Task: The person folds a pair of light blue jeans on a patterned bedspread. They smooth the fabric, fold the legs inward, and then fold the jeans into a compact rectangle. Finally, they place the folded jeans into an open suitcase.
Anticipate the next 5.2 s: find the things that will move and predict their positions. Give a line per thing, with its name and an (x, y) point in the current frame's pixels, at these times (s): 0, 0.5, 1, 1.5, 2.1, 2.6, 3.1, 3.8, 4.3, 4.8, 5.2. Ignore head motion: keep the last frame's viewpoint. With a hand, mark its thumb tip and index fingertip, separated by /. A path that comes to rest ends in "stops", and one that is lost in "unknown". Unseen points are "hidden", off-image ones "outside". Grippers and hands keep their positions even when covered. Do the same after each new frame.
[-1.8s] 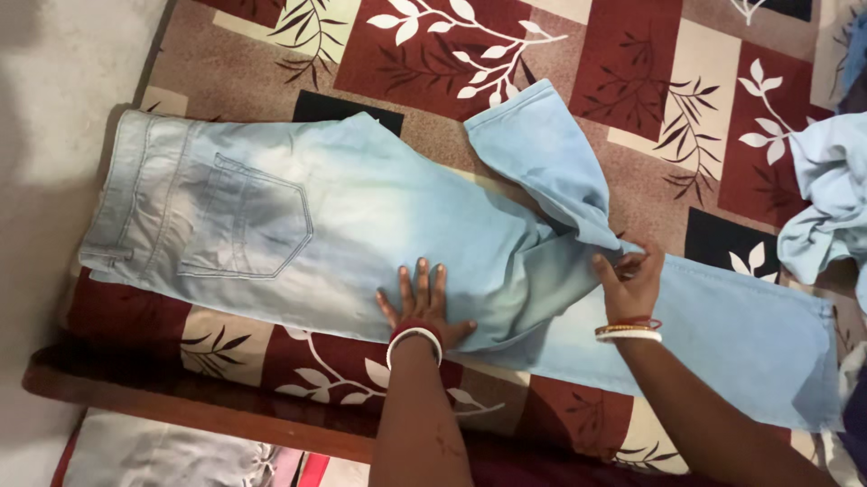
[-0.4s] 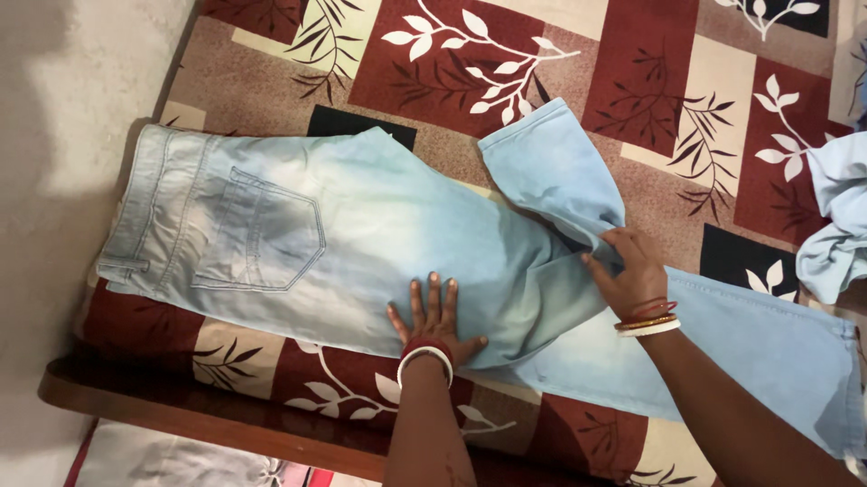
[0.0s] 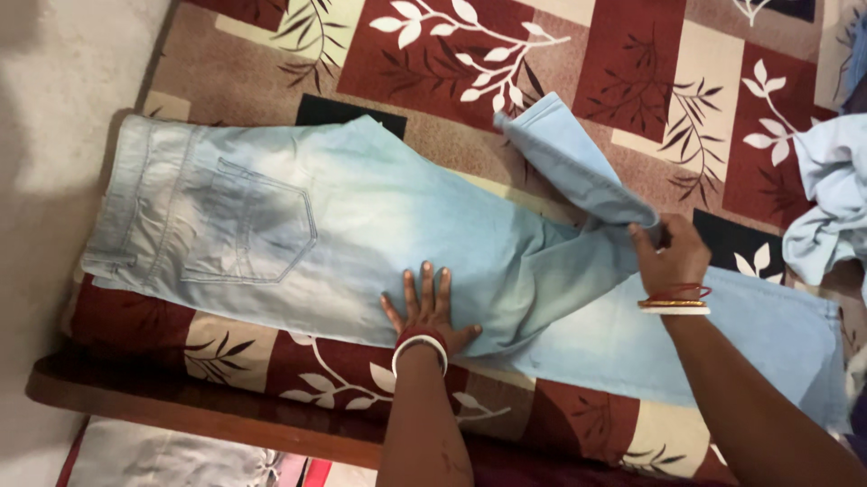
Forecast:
left hand: (478, 330)/(443, 268) (480, 331)/(444, 269) (480, 331)/(445, 269) (479, 329)/(446, 268) (479, 330)/(445, 267) (478, 331)/(444, 270) (476, 320)/(449, 269) (567, 382)/(570, 382) (573, 390)/(573, 386) (477, 268)/(467, 232) (546, 289)/(550, 258)
right hand: (631, 230)/(655, 229) (694, 276)/(727, 266) (658, 280)/(661, 262) (631, 256)/(630, 244) (594, 227)/(600, 203) (671, 318)/(703, 289) (684, 282)/(697, 270) (581, 262)/(589, 258) (593, 232)/(587, 220) (536, 283)/(560, 236) (561, 286)/(580, 242)

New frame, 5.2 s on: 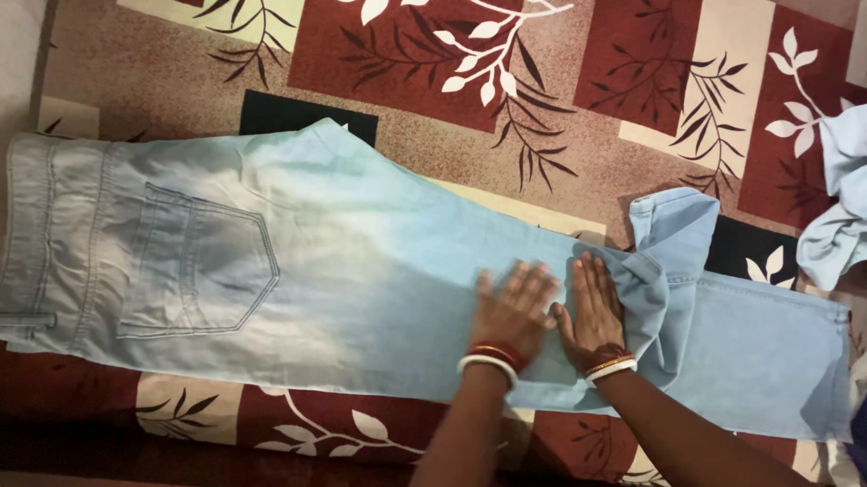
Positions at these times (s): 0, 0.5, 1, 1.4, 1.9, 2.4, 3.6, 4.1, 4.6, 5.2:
left hand: (542, 312)/(547, 275) (428, 252)/(401, 213) (423, 318)/(400, 277) (398, 312)/(373, 273) (397, 318)/(373, 279) (393, 316)/(371, 275) (559, 334)/(554, 297) (436, 316)/(408, 278) (508, 331)/(487, 292) (506, 335)/(487, 294)
right hand: (559, 306)/(580, 259) (558, 305)/(577, 260) (560, 305)/(579, 261) (489, 311)/(514, 259) (524, 306)/(559, 262) (530, 272)/(563, 224) (567, 316)/(591, 270) (564, 314)/(590, 270) (561, 311)/(587, 267) (669, 324)/(664, 307)

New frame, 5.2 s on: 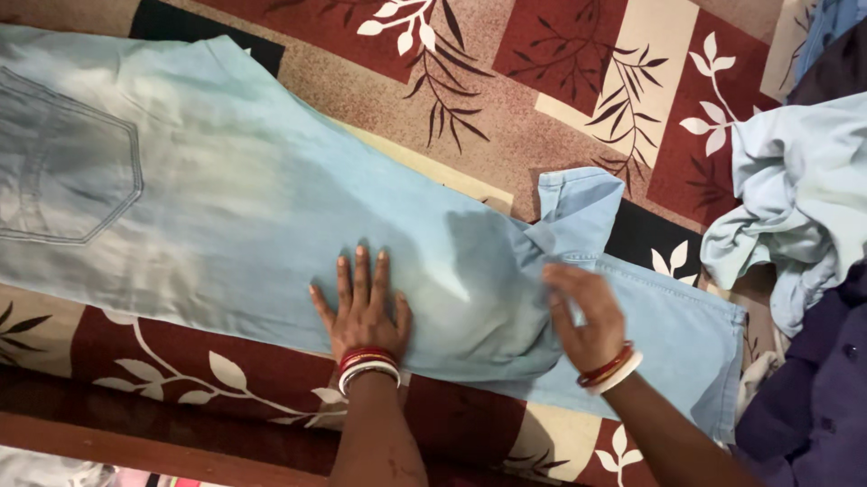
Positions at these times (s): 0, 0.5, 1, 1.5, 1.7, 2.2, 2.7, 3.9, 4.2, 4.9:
left hand: (397, 296)/(381, 250) (395, 296)/(380, 249) (394, 297)/(380, 250) (394, 298)/(380, 250) (395, 297)/(381, 252) (396, 295)/(382, 250) (395, 297)/(380, 248) (395, 299)/(379, 252) (525, 309)/(530, 271) (424, 213)/(410, 169)
right hand: (556, 295)/(549, 274) (604, 248)/(594, 232) (683, 269)/(679, 262) (547, 249)/(549, 236) (545, 236)/(551, 228) (547, 399)/(547, 382) (547, 390)/(548, 382) (514, 306)/(546, 262) (520, 311)/(545, 261) (530, 302)/(551, 256)

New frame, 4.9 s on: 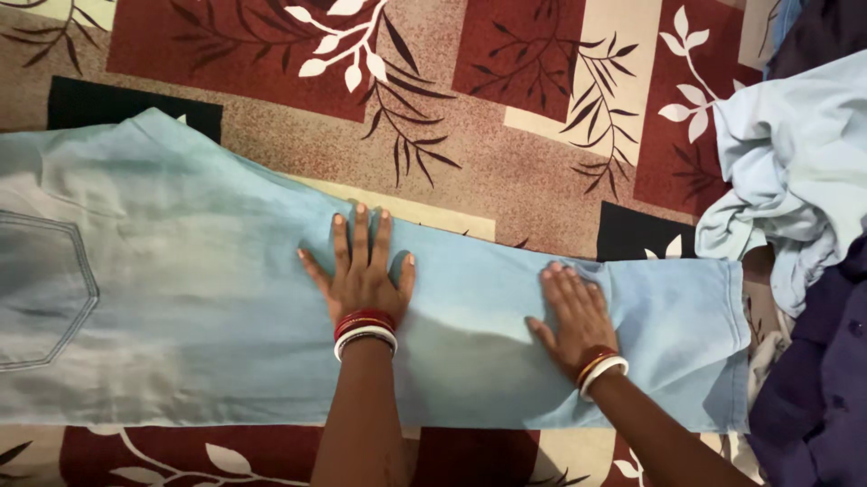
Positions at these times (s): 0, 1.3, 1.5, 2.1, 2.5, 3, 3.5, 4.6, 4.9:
left hand: (407, 257)/(384, 213) (431, 291)/(417, 253) (357, 287)/(331, 248) (373, 322)/(346, 282) (443, 352)/(422, 304) (431, 349)/(384, 317) (507, 339)/(474, 299) stops
right hand: (530, 322)/(545, 271) (532, 287)/(548, 242) (531, 286)/(547, 242) (533, 287)/(549, 242) (531, 284)/(547, 241) (528, 294)/(543, 244) (662, 363)/(660, 341) (737, 350)/(749, 339) (725, 372)/(743, 362)

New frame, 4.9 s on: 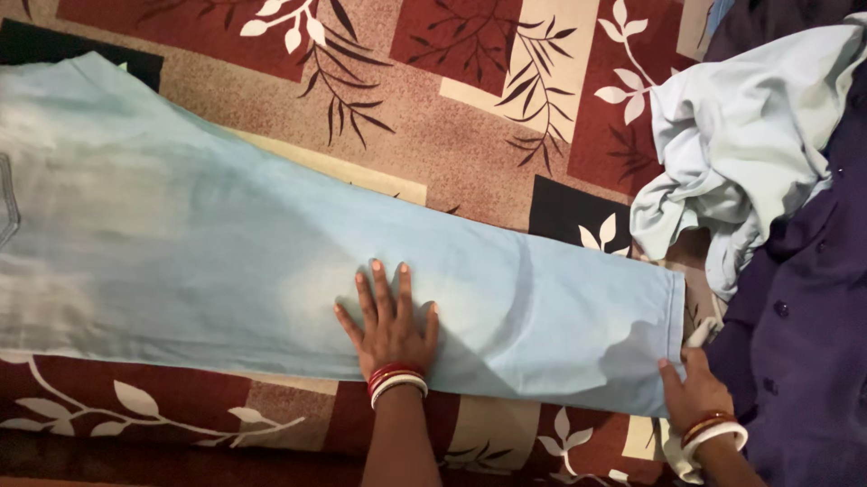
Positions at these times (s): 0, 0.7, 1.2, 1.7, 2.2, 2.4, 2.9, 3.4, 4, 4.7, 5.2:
left hand: (432, 307)/(403, 264) (431, 304)/(402, 263) (516, 301)/(518, 267) (525, 313)/(530, 274) (478, 273)/(466, 231) (485, 271)/(470, 230) (557, 334)/(554, 288) (575, 373)/(574, 324) (547, 340)/(547, 299) (551, 279)/(538, 235) (586, 302)/(584, 262)
right hand: (665, 361)/(685, 353) (666, 340)/(667, 301) (517, 308)/(500, 278) (632, 291)/(652, 253) (636, 283)/(648, 254) (636, 285)/(647, 253) (621, 328)/(652, 294) (616, 333)/(647, 297) (611, 320)/(634, 283) (619, 292)/(628, 259) (614, 295)/(628, 259)

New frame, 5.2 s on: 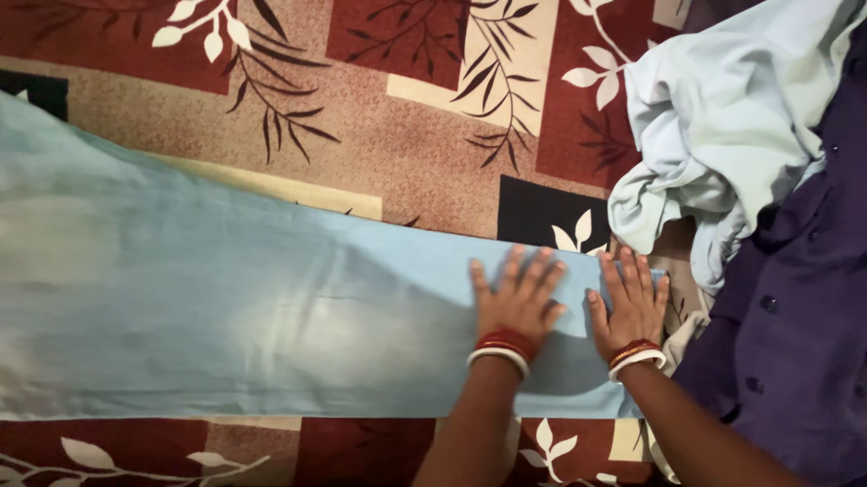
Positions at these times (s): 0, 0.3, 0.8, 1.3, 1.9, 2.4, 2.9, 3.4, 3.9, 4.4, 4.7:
light blue jeans: (89, 273) (89, 273) (89, 273) (89, 273) (156, 247) (154, 261) (119, 283) (114, 281) (115, 277) (94, 284) (84, 284)
left hand: (562, 307)/(558, 264) (487, 280)/(468, 238) (483, 350)/(471, 305) (458, 387)/(437, 335) (448, 407)/(433, 347) (429, 407)/(425, 360) (424, 375)/(425, 344) (400, 352)/(392, 296) (324, 325)/(323, 264) (266, 326)/(261, 253) (260, 317)/(234, 247)
right hand: (592, 295)/(605, 257) (590, 294)/(602, 255) (570, 326)/(588, 282) (618, 324)/(662, 294) (629, 312)/(655, 302) (623, 320)/(628, 313) (513, 329)/(527, 290) (436, 350)/(430, 309) (456, 344)/(451, 315) (447, 337)/(446, 308) (448, 297)/(450, 261)

